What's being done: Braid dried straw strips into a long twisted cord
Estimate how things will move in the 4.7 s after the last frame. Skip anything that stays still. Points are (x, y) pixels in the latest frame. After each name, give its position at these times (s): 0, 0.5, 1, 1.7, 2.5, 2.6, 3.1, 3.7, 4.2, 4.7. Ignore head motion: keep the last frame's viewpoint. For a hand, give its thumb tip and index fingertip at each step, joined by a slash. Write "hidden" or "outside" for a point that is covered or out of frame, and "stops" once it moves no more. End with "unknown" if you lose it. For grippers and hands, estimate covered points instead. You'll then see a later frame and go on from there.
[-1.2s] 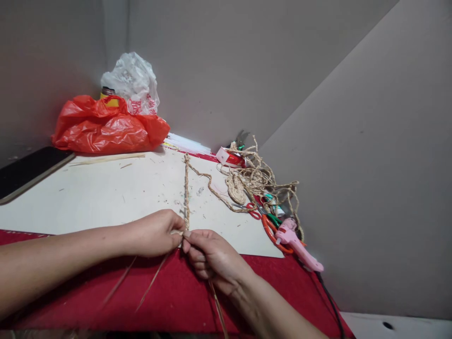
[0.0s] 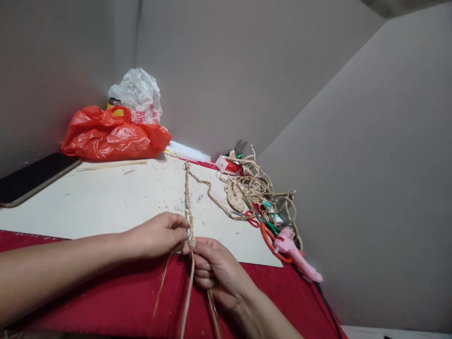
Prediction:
braided straw cord: (188, 202) (189, 203) (190, 202) (189, 205) (186, 200) (186, 199) (194, 203) (193, 202) (196, 198) (192, 197)
long dried straw strip: (112, 166) (112, 166) (112, 166) (112, 166) (112, 166) (112, 166) (112, 166) (126, 207) (148, 269) (153, 277)
long dried straw strip: (117, 164) (117, 164) (117, 164) (117, 164) (117, 164) (117, 164) (117, 164) (128, 207) (144, 269) (149, 276)
left hand: (188, 237)/(192, 238) (188, 246)/(190, 261) (197, 244)/(185, 254) (192, 250)/(180, 252) (185, 245)/(179, 251) (184, 244)/(179, 251) (139, 197)/(139, 199) (152, 160)/(148, 161) (183, 230)/(175, 224) (178, 239)/(177, 236)
right hand: (188, 241)/(187, 252) (190, 244)/(191, 262) (193, 245)/(195, 262) (176, 287)/(184, 308) (183, 230)/(194, 249) (183, 229)/(193, 249) (188, 234)/(199, 251) (187, 234)/(197, 251) (190, 228)/(188, 247) (188, 228)/(186, 249)

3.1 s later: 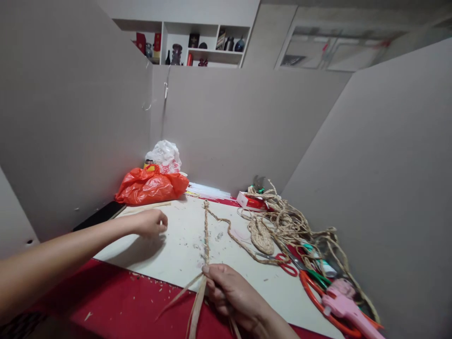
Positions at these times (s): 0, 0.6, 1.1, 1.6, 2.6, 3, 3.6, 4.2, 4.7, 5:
long dried straw strip: (147, 207) (156, 241) (170, 294) (175, 305) (184, 314) (191, 318) (199, 308) (119, 213) (115, 227) (115, 227)
long dried straw strip: (150, 205) (157, 241) (168, 298) (172, 308) (183, 316) (190, 319) (199, 320) (190, 310) (189, 304) (179, 301)
left hand: (166, 231)/(165, 233) (176, 202)/(173, 203) (195, 258)/(191, 255) (193, 269)/(194, 268) (194, 270)/(194, 268) (198, 272)/(195, 269) (196, 251)/(192, 250) (144, 191)/(144, 193) (211, 257)/(203, 262) (208, 255)/(202, 256)
right hand: (202, 265)/(213, 285) (201, 265)/(212, 285) (203, 260)/(203, 279) (201, 260)/(201, 281) (196, 263)/(207, 282) (195, 263)/(197, 279) (199, 265)/(203, 280) (200, 261)/(208, 278) stops

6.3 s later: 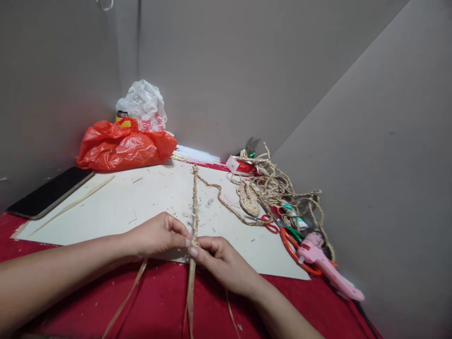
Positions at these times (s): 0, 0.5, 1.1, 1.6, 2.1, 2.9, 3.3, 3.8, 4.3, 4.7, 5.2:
braided straw cord: (196, 204) (195, 205) (194, 206) (196, 207) (196, 211) (198, 211) (198, 213) (198, 214) (194, 217) (194, 221) (193, 217)
left hand: (193, 245)/(192, 250) (192, 247)/(192, 253) (191, 251)/(191, 248) (189, 253)/(193, 251) (194, 267)/(199, 262) (205, 260)/(194, 269) (206, 259)/(191, 267) (199, 260)/(193, 274) (203, 266)/(193, 274) (213, 272)/(198, 281) (199, 273)/(192, 279)
right hand: (190, 252)/(200, 265) (190, 249)/(206, 264) (189, 247)/(193, 268) (187, 248)/(192, 262) (194, 253)/(196, 266) (197, 260)/(204, 271) (198, 265)/(203, 278) (196, 256)/(190, 274) (187, 284)/(182, 291) (212, 251)/(204, 254) (191, 258)/(200, 280)

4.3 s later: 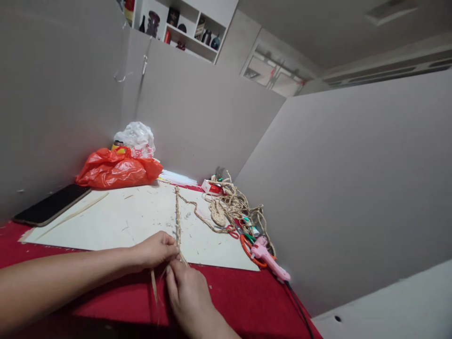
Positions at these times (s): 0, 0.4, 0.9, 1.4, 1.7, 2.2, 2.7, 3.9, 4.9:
left hand: (183, 253)/(176, 262) (189, 250)/(180, 262) (180, 258)/(175, 266) (179, 265)/(179, 269) (178, 251)/(176, 257) (177, 255)/(176, 264) (179, 257)/(175, 264) (180, 261)/(176, 269) (186, 256)/(175, 265)
right hand: (172, 270)/(167, 280) (189, 240)/(184, 248) (175, 250)/(181, 266) (174, 249)/(181, 263) (179, 252)/(180, 259) (178, 254)/(180, 265) (185, 258)/(185, 274) unknown

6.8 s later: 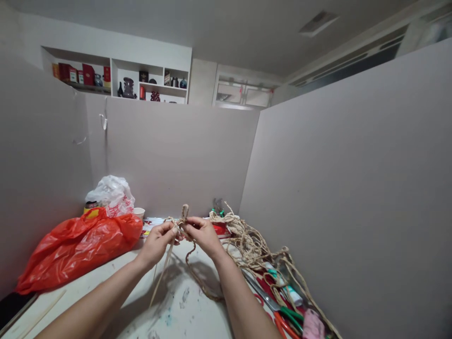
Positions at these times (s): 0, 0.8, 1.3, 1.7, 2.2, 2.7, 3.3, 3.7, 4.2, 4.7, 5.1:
braided straw cord: (184, 224) (181, 238) (189, 234) (193, 227) (228, 204) (177, 229) (174, 240) (176, 242) (185, 238) (177, 225) (179, 231)
left hand: (180, 227)/(180, 235) (173, 228)/(170, 232) (175, 229)/(172, 235) (171, 225)/(168, 230) (155, 230)/(153, 234) (165, 241)/(165, 245) (172, 239)/(171, 245) (174, 246)/(173, 250) (181, 252)/(178, 255) (174, 232)/(176, 241) (173, 244)/(176, 248)
right hand: (183, 224)/(180, 226) (180, 235)/(170, 223) (194, 229)/(187, 223) (211, 223)/(205, 219) (291, 177)/(286, 181) (194, 230)/(189, 217) (180, 230)/(179, 240) (183, 242)/(180, 239) (186, 234)/(186, 232) (187, 224)/(185, 226) (184, 227)/(185, 231)

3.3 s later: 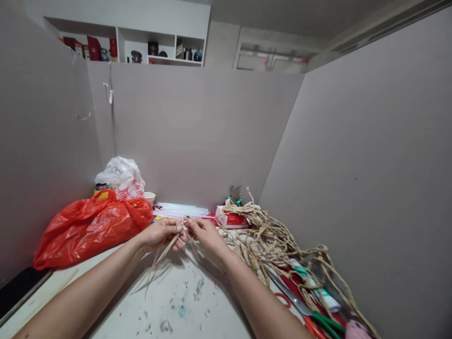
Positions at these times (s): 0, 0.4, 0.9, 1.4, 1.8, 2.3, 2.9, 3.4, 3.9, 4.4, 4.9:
braided straw cord: (185, 227) (187, 229) (198, 226) (189, 212) (191, 218) (188, 219) (189, 225) (189, 225) (190, 232) (190, 233) (195, 232)
left hand: (184, 227)/(182, 233) (186, 234)/(185, 238) (194, 242)/(191, 245) (186, 220)/(188, 230) (184, 232)/(188, 236) (177, 238)/(193, 226) (182, 242)/(193, 237) (180, 243)/(193, 235) (184, 247)/(191, 247) (187, 249)/(192, 252) (181, 248)/(190, 251)
right hand: (191, 217)/(190, 227) (195, 229)/(192, 226) (200, 222)/(200, 220) (202, 211)/(199, 213) (197, 214)/(198, 218) (189, 222)/(188, 220) (188, 224)/(188, 227) (190, 225)/(189, 227) (190, 233)/(192, 233) (194, 239)/(195, 237) (198, 231)/(200, 231)

